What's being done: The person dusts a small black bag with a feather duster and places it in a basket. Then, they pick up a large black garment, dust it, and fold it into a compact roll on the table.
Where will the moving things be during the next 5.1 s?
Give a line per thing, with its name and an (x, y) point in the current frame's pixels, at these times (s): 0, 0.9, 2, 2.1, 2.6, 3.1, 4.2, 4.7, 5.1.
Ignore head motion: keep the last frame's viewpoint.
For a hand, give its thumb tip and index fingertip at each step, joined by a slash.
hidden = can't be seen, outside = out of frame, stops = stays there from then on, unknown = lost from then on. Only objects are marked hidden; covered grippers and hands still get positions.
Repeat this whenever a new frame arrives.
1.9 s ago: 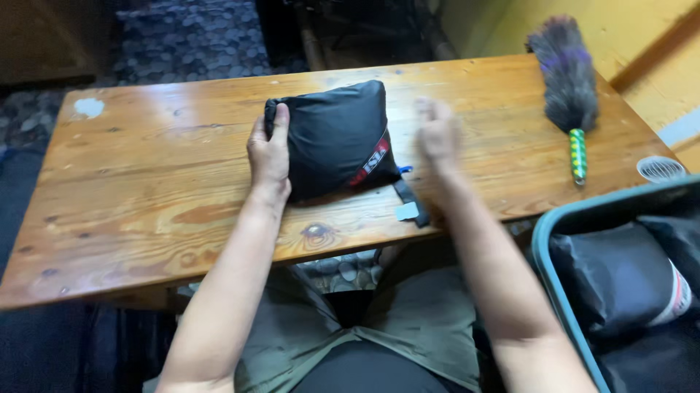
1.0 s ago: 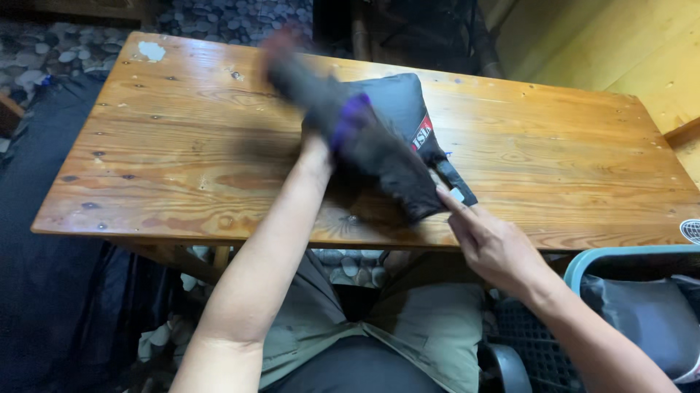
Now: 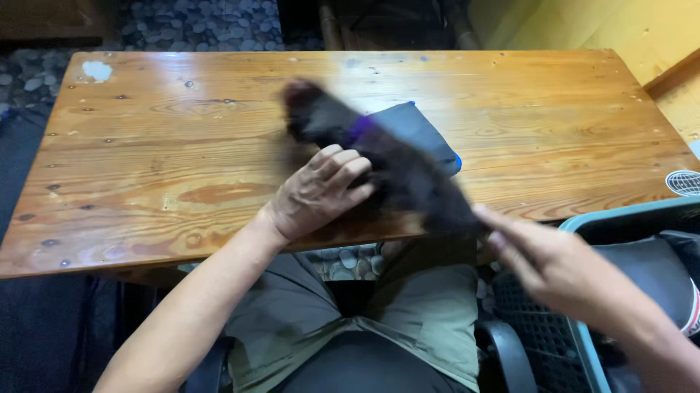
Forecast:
small black zippered bag: (407, 140) (392, 141) (376, 133) (376, 132) (386, 141) (393, 125) (409, 126) (388, 100) (392, 92)
feather duster with green handle: (402, 169) (590, 95) (637, 111) (637, 111) (637, 111) (637, 111) (628, 108) (569, 93) (390, 122)
left hand: (364, 182)/(373, 184) (360, 180)/(355, 135) (333, 86)/(329, 100) (338, 82)/(324, 94) (352, 107)/(340, 113) (394, 135)/(377, 105) (376, 147)/(373, 105) (354, 56)/(343, 81) (328, 66)/(336, 80)
right hand: (496, 247)/(474, 209) (620, 147)/(619, 135) (422, 107)/(444, 91) (425, 101)/(447, 84) (444, 123)/(456, 101) (397, 132)/(402, 105) (647, 166)/(663, 166) (587, 140)/(596, 125) (476, 201)/(458, 166)

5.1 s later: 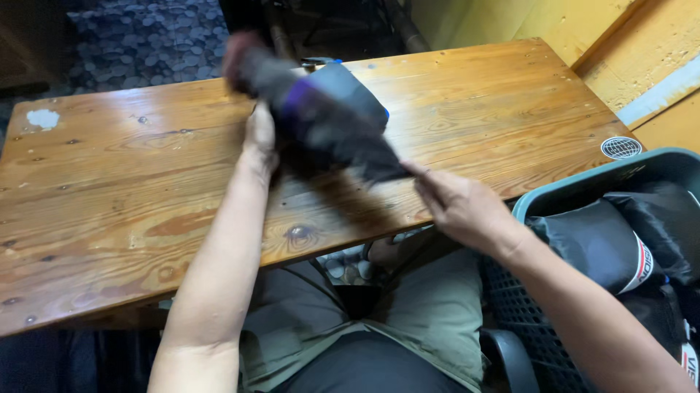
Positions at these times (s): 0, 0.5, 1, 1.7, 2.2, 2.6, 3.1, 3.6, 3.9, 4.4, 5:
small black zippered bag: (337, 100) (332, 125) (315, 124) (330, 116) (361, 113) (426, 137) (487, 187) outside outside outside hidden
feather duster with green handle: (334, 129) (416, 122) (381, 116) (433, 90) (528, 76) (543, 94) (543, 94) (543, 94) (543, 94) (543, 94) (524, 83)
left hand: (270, 84)/(282, 95) (267, 81)/(281, 94) (240, 89)/(272, 97) (298, 89)/(281, 90) (341, 125)/(327, 81) (396, 168)/(406, 127) (470, 223)/(511, 237) (662, 310)/outside (688, 364)/outside outside outside/(603, 369)
right hand: (421, 189)/(400, 160) (453, 183)/(447, 159) (443, 200)/(429, 170) (481, 154)/(481, 136) (553, 122)/(558, 103) (525, 83)/(521, 122) (513, 152)/(495, 168) outside outside outside (545, 134)/(563, 114)

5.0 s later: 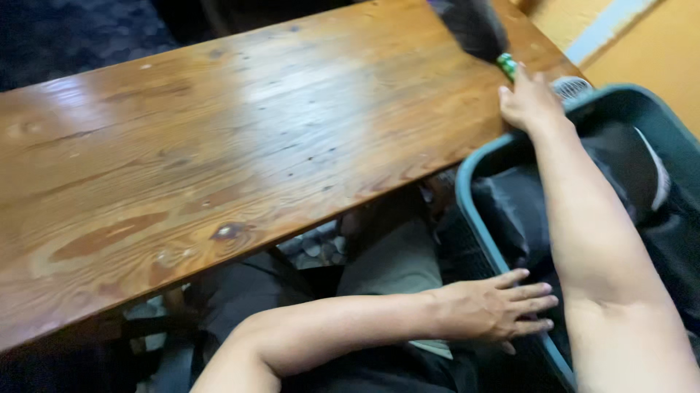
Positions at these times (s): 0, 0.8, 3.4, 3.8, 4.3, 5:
feather duster with green handle: (479, 29) outside hidden hidden hidden hidden
left hand: (515, 356)/(550, 325) (255, 308)/(262, 283) outside outside outside outside
right hand: (500, 86)/(520, 62) (128, 271)/(98, 238) (36, 211)/(27, 214) outside (21, 380)/(61, 360) outside/(33, 381)

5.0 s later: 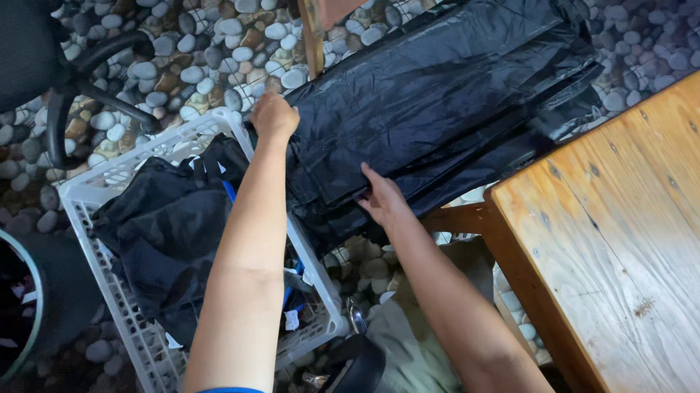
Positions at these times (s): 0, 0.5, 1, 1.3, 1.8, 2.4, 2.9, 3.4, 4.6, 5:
large black garment: (432, 104) (424, 98) (435, 94) (438, 96) (412, 112) (358, 162) (312, 187) (250, 218) outside outside
left hand: (297, 105)/(274, 95) (273, 68)/(293, 85) (306, 94)/(296, 122) (346, 109)/(314, 125) (308, 117)/(288, 121) (243, 176)/(234, 167) (170, 219)/(171, 201) (92, 238)/(94, 222) outside outside
right hand: (361, 161)/(367, 170) (378, 153)/(377, 150) (389, 144)/(389, 147) (380, 154)/(380, 159) (415, 180)/(414, 193) (403, 148)/(413, 173) (401, 167)/(400, 166) (401, 144)/(400, 123) outside outside

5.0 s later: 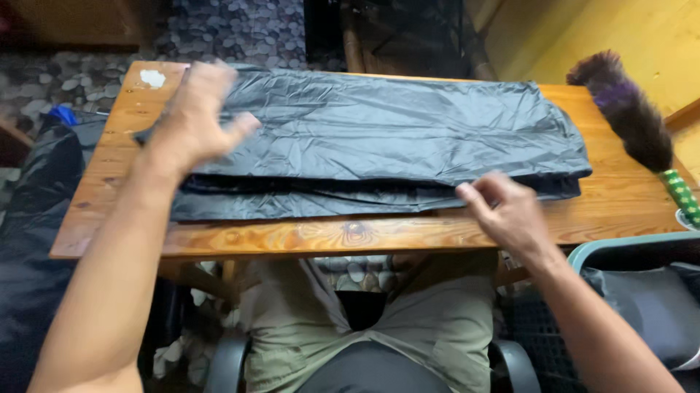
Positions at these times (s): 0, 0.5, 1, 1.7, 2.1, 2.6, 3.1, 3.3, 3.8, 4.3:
feather duster with green handle: (638, 129) (638, 129) (638, 129) (631, 119) (614, 88) (310, 146) (383, 110) (300, 167) (614, 143) (439, 126)
left hand: (257, 126)/(232, 73) (302, 212)/(303, 174) (302, 200)/(299, 174) (311, 201)/(313, 173) (347, 212)/(339, 179) (346, 209)/(333, 186) (347, 207)/(337, 186) (334, 215)/(322, 203) (346, 207)/(336, 186) (345, 208)/(336, 185)
right hand: (459, 188)/(466, 199) (488, 187)/(491, 161) (532, 167)/(535, 151) (656, 183)/(674, 176) (605, 140)/(622, 122) (393, 225)/(385, 182) (401, 210)/(402, 170) (383, 237)/(373, 200) (560, 215)/(585, 190) (440, 214)/(449, 180)

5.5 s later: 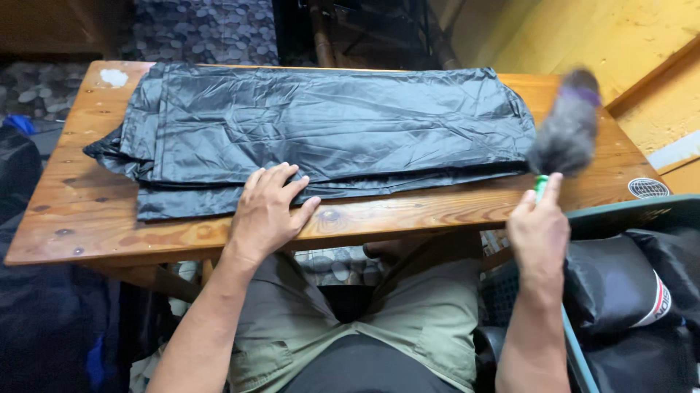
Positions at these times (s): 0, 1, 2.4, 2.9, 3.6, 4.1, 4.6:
feather duster with green handle: (567, 136) (576, 111) (576, 104) stops
large black garment: (323, 131) (323, 131) (325, 128) (331, 128) (345, 140) (352, 137) (338, 161)
left hand: (317, 200)/(307, 180) (316, 202)/(305, 180) (148, 131)/(118, 145) (180, 120)/(129, 141) (180, 121)/(176, 125) (176, 111)/(187, 114) (157, 157)/(159, 156)
right hand: (526, 193)/(550, 173) (579, 154)/(600, 158) (506, 125)/(512, 131) (501, 140)/(507, 134) (517, 136)/(520, 137) (522, 131)/(520, 132) (522, 143)/(520, 145)

